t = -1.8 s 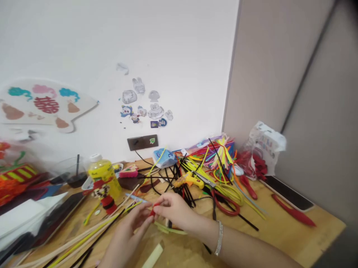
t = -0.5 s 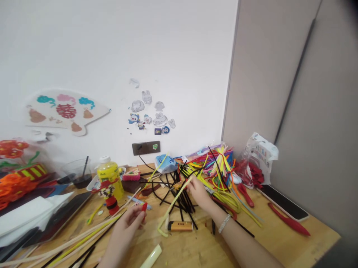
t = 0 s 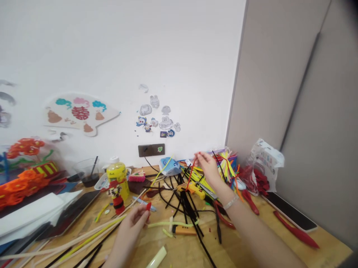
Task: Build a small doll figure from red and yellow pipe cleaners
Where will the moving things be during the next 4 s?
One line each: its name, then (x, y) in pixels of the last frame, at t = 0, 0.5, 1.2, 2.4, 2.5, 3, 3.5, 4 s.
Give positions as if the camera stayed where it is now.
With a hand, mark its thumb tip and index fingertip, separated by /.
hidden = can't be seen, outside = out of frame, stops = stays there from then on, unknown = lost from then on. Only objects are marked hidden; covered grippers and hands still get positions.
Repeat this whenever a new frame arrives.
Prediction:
small red pipe cleaner coil: (148, 207) (148, 206) (158, 214) (160, 214) (159, 213) (157, 212) (160, 218) (161, 218)
red pipe cleaner: (191, 173) (179, 192) (158, 223) (164, 225) (165, 224) (182, 216) (200, 208) (200, 207)
left hand: (153, 211)/(151, 212) (151, 209)/(150, 206) (160, 216)/(161, 216) (155, 223)/(161, 213) (154, 224)/(160, 212) (153, 219)/(158, 211) (164, 221)/(163, 229) (165, 222)/(165, 232)
right hand: (198, 155)/(195, 155) (175, 177)/(170, 177) (163, 214)/(157, 215) (157, 212)/(159, 214) (157, 211)/(159, 214) (157, 219)/(156, 214) (160, 221)/(157, 219) (161, 222)/(159, 226)

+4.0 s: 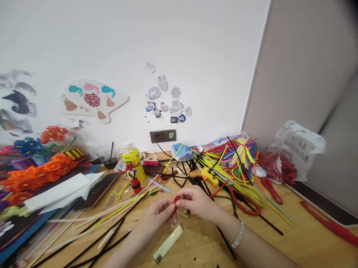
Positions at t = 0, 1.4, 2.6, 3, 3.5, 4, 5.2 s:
small red pipe cleaner coil: (176, 200) (172, 206) (173, 199) (173, 200) (175, 196) (174, 199) (178, 208)
red pipe cleaner: (216, 192) (218, 192) (216, 201) (220, 200) (220, 203) (221, 204) (218, 204)
left hand: (180, 205)/(180, 213) (175, 202)/(172, 206) (174, 202)/(176, 201) (175, 204)/(175, 210) (177, 204)/(176, 202) (177, 204)/(176, 209) (176, 202)/(174, 209)
right hand: (176, 204)/(174, 207) (174, 205)/(172, 200) (172, 199)/(174, 200) (174, 204)/(170, 203) (172, 199)/(175, 199) (175, 203)/(173, 202) (175, 201)/(178, 204)

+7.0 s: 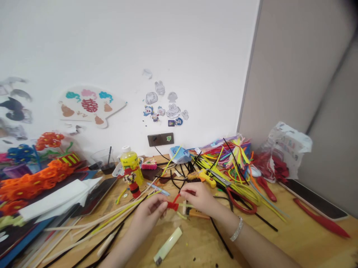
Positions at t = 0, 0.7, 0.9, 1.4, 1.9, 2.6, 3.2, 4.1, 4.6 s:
red pipe cleaner: (177, 197) (177, 198) (177, 198) (178, 199) (170, 208) hidden hidden hidden hidden
right hand: (180, 194)/(179, 200) (178, 195)/(180, 200) (173, 205)/(173, 214) (179, 196)/(180, 199) (170, 213)/(169, 219) (172, 204)/(171, 212) (173, 199)/(176, 206) (176, 202)/(176, 205) (175, 206)/(172, 209)

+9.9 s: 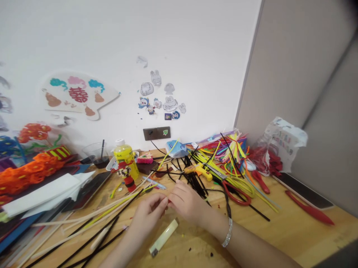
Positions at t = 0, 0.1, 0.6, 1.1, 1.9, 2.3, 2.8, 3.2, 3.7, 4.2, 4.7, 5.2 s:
small red pipe cleaner coil: (169, 200) (169, 200) (169, 201) (170, 195) (170, 195) (169, 196) (168, 198) (152, 190) (116, 188) (120, 183) hidden hidden
left hand: (170, 199)/(168, 210) (170, 199)/(169, 209) (171, 201)/(170, 210) (170, 194)/(169, 200) (169, 193)/(170, 201) (166, 194)/(168, 198) (167, 194)/(167, 198) (149, 184)/(150, 194) (117, 181)/(114, 187) (122, 174)/(121, 184) (125, 173)/(126, 177) (124, 175)/(127, 179)
right hand: (167, 203)/(170, 205) (167, 203)/(170, 205) (168, 203)/(168, 207) (168, 198)/(172, 196) (168, 199)/(167, 196) (166, 201)/(164, 195) (166, 202)/(164, 198) (171, 188)/(167, 190) (174, 187)/(173, 196) (174, 190)/(174, 198) (173, 191)/(173, 199) (174, 193)/(173, 201)

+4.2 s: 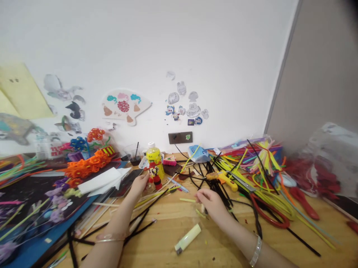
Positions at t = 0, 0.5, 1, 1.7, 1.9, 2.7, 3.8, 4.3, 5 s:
small red pipe cleaner coil: (150, 179) hidden hidden (149, 182) (136, 188) (168, 212) (168, 212) hidden hidden
left hand: (152, 171)/(151, 181) (154, 171)/(155, 175) (153, 173)/(155, 177) (150, 174)/(149, 179) (141, 177)/(137, 186) unknown
right hand: (198, 193)/(197, 201) (196, 195)/(196, 202) (197, 197)/(196, 204) (198, 194)/(197, 201) (202, 187)/(199, 193) (269, 174)/(263, 172) (259, 168)/(256, 171) (239, 161)/(236, 162) (210, 173)/(204, 186)

